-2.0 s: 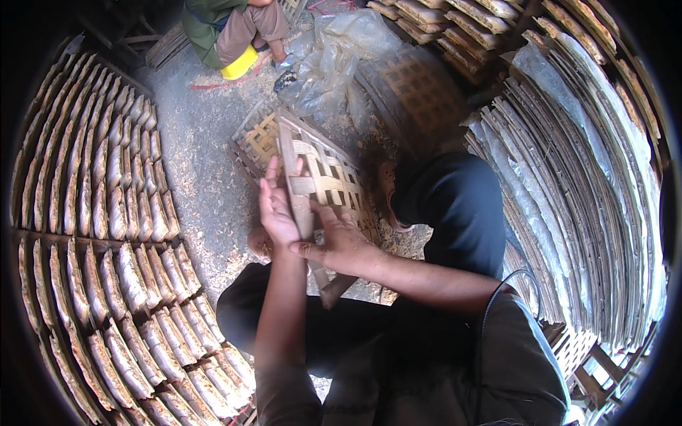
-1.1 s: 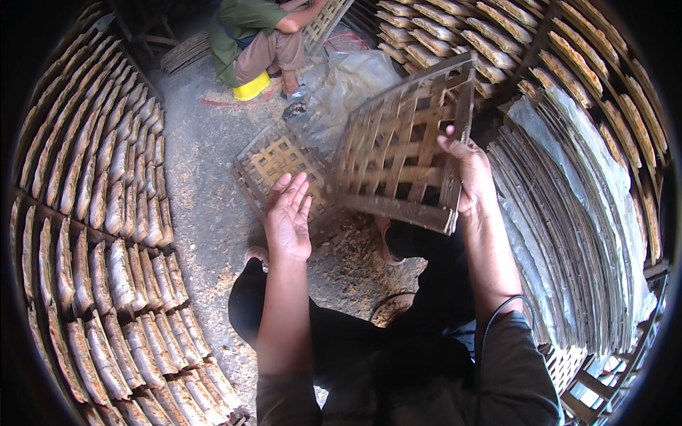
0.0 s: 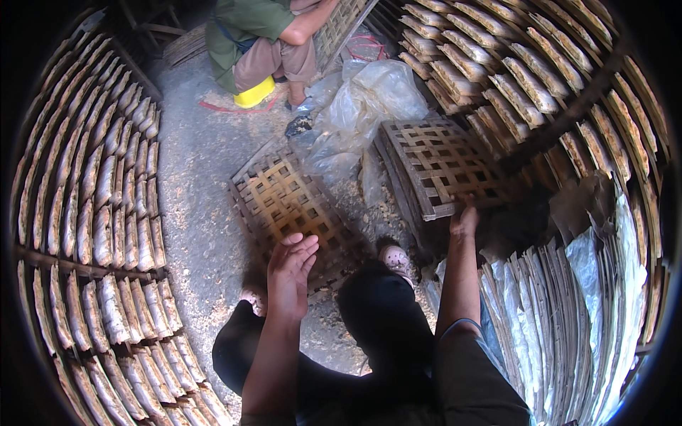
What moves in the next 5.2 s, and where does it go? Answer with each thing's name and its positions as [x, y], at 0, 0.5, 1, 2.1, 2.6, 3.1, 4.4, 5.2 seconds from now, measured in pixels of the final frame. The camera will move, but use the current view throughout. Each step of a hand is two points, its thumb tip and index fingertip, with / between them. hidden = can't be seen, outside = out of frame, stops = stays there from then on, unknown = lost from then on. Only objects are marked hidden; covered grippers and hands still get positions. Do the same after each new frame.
translucent plastic sheet: hidden hidden hidden hidden hidden hidden [373, 173] [338, 148]
left hand: [298, 250]/[298, 235] [311, 236]/[310, 224] [311, 233]/[311, 224] [299, 237]/[297, 217] [343, 209]/[342, 195] [352, 239]/[352, 227] [286, 303]/[283, 284] [293, 297]/[291, 274]
right hand: [466, 193]/[467, 190] [456, 195]/[454, 198] [458, 193]/[454, 196] unknown

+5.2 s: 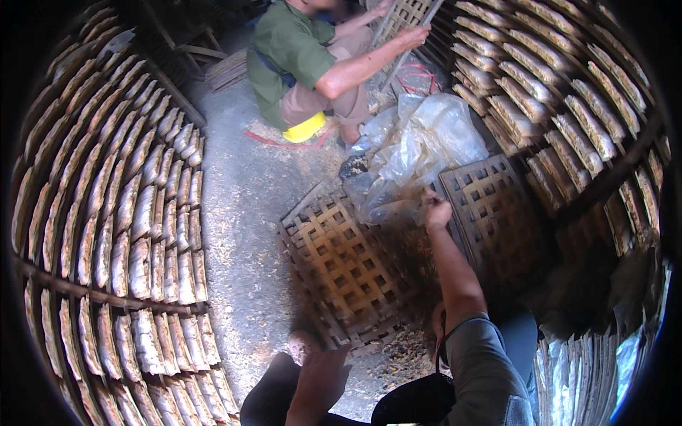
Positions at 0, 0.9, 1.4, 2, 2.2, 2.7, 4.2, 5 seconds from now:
translucent plastic sheet: [392, 200] [373, 335] [363, 355] [351, 388] [384, 403] [382, 402] [348, 380] [365, 366]
left hand: [348, 371]/[347, 350] [389, 360]/[346, 328] [342, 370]/[350, 359] [245, 390]/[239, 382] [319, 414]/[287, 411] [359, 395]/[356, 388] [344, 381]/[339, 374] [330, 397]/[331, 396]
right hand: [422, 195]/[422, 193] [365, 313]/[351, 284] [375, 361]/[373, 333] [410, 349]/[395, 341] [393, 369]/[382, 365] [383, 401]/[370, 382] [367, 380]/[368, 369] [390, 361]/[382, 340]

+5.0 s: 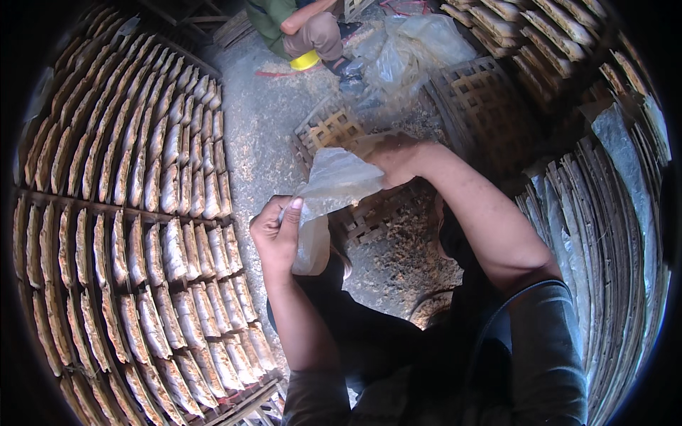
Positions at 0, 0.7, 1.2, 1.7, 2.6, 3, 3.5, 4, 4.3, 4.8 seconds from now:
translucent plastic sheet: [336, 183] [326, 194] [315, 213] [300, 215] [371, 191] [374, 190] [335, 180] [330, 190] [325, 178] [301, 176]
left hand: [298, 202]/[301, 204] [300, 199]/[292, 187] [299, 211]/[296, 197] [265, 221]/[261, 209] [343, 200]/[344, 186] [330, 182]/[331, 167] [320, 176]/[324, 171] [307, 178]/[311, 176] [279, 181]/[283, 180] [268, 173]/[250, 166]
right hand: [364, 188]/[359, 172] [356, 188]/[349, 179] [332, 212]/[328, 197] [340, 192]/[338, 177] [372, 164]/[348, 143] [380, 166]/[331, 132] [346, 190]/[321, 152] [346, 187]/[340, 172] [364, 168]/[360, 154] [353, 150]/[351, 141]

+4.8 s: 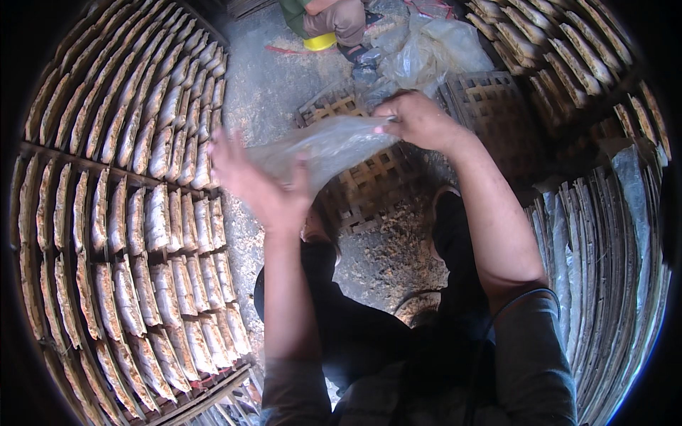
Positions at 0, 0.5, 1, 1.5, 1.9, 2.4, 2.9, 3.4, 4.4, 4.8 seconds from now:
translucent plastic sheet: [320, 151] [335, 161] [352, 136] [342, 153] [342, 174] [323, 176] [350, 185] [362, 193] [344, 207] [346, 193]
left hand: [292, 139]/[273, 128] [306, 174]/[301, 161] [331, 152]/[332, 149] [327, 145]/[317, 144] [312, 150]/[307, 146] [240, 162]/[229, 153] [336, 176]/[326, 173] [321, 173]/[317, 174] [293, 174]/[292, 180] [274, 179]/[268, 160]
right hand: [381, 134]/[379, 124] [374, 130]/[372, 125] [361, 144]/[354, 105] [373, 163]/[366, 148] [377, 162]/[374, 137] [390, 146]/[391, 138] [373, 168]/[362, 154] [377, 163]/[378, 151] [347, 164]/[344, 148] [384, 131]/[382, 117]

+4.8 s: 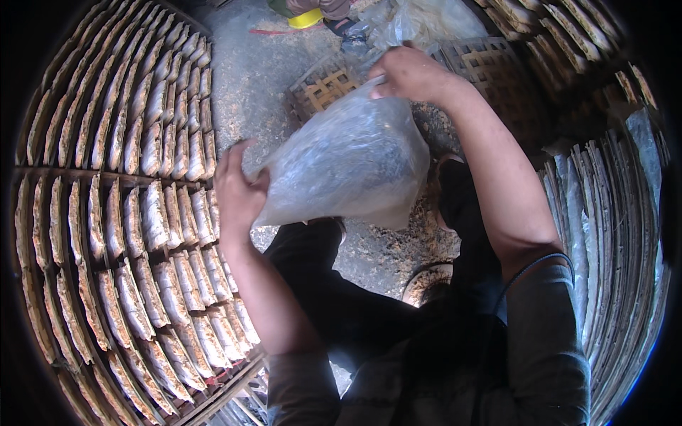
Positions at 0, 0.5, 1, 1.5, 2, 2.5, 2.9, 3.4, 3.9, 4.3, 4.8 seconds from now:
translucent plastic sheet: [346, 165] [352, 147] [344, 146] [271, 157] [321, 147] [350, 155] [358, 167] [319, 168] [290, 135] [349, 86] [491, 12]
left hand: [267, 158]/[259, 138] [330, 120]/[327, 116] [307, 124]/[306, 119] [315, 118]/[294, 92] [289, 115]/[282, 132] [363, 154]/[289, 81] [351, 133]/[296, 92] [242, 146]/[242, 135] [203, 128]/[200, 119] [270, 96]/[267, 90] [434, 23]/[440, 14]
right hand: [381, 97]/[377, 84] [346, 133]/[340, 112] [357, 138]/[359, 116] [342, 113]/[337, 101] [355, 112]/[351, 101] [339, 123]/[326, 111] [329, 124]/[318, 109] [346, 138]/[343, 126] [341, 115]/[332, 105] [398, 42]/[394, 43] [563, 47]/[563, 34]

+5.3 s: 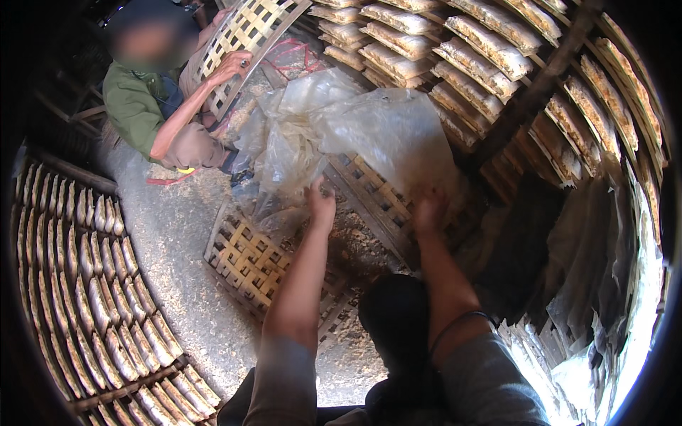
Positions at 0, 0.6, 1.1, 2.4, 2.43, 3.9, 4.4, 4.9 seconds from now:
translucent plastic sheet: [384, 138] [399, 171] [403, 185] [406, 187] [407, 186] [427, 241] [427, 241] hidden
left hand: [334, 191]/[327, 177] [300, 368]/[303, 350] [328, 370]/[324, 355] [323, 376]/[318, 359] [323, 376]/[318, 359] [318, 390]/[313, 385] [316, 363]/[307, 361] [324, 358]/[318, 342]
right hand: [422, 192]/[424, 184] [408, 219]/[410, 219] [388, 224]/[395, 221] [382, 252]/[375, 240] [385, 250]/[379, 238] [365, 322]/[347, 314] [486, 416]/[483, 414] [545, 395]/[552, 392]

